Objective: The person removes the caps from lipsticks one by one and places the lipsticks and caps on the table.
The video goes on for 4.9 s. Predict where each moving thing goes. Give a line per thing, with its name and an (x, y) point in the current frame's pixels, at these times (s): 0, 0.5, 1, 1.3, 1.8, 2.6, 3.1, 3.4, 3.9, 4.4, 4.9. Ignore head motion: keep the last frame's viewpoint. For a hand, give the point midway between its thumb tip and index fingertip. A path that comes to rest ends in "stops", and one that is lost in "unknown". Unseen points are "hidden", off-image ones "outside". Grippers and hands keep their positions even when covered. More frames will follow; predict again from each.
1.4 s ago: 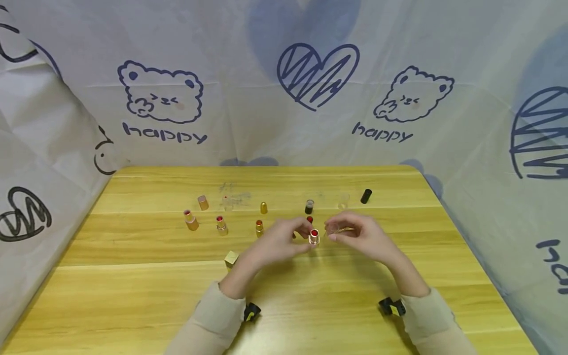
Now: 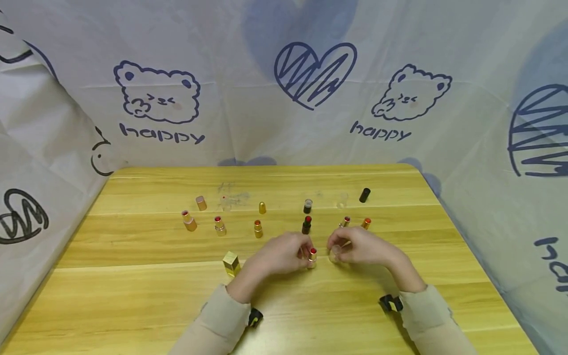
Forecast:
square gold lipstick base: (233, 270) (233, 270) (233, 270) (233, 270) (233, 270) (233, 270) (233, 270) (233, 270) (233, 270) (232, 271) (228, 252)
square black and gold lipstick cap: (231, 260) (231, 260) (231, 260) (231, 260) (231, 260) (231, 260) (231, 260) (231, 260) (230, 260) (230, 255) (234, 239)
left hand: (309, 256) (307, 256) (307, 257) (308, 253) (303, 228) (247, 213) (225, 231) (223, 240) (223, 254) (226, 250) (230, 241)
right hand: (328, 250) (328, 250) (329, 250) (326, 246) (318, 222) (274, 221) (242, 240) (233, 247) (228, 257) (231, 248) (237, 234)

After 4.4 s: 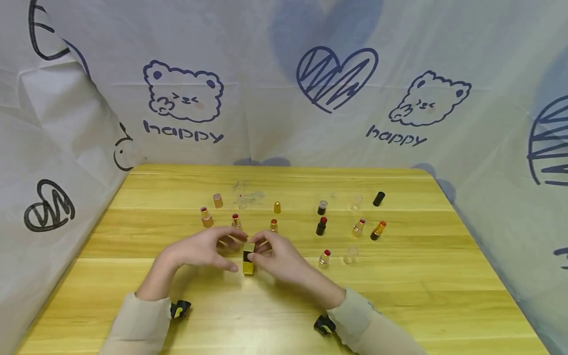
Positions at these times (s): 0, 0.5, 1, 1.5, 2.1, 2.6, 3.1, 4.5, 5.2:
square gold lipstick base: (248, 268) (245, 250) (247, 239) (248, 237) (249, 236) (248, 237) (243, 237) (243, 231) (237, 243)
square black and gold lipstick cap: (248, 252) (253, 237) (258, 230) (260, 228) (262, 228) (263, 228) (261, 231) (283, 213) (269, 242)
left hand: (244, 247) (248, 238) (249, 235) (251, 233) (251, 233) (251, 234) (249, 237) (244, 230) (238, 243)
right hand: (249, 245) (256, 231) (262, 225) (262, 223) (263, 222) (263, 224) (262, 228) (283, 214) (264, 240)

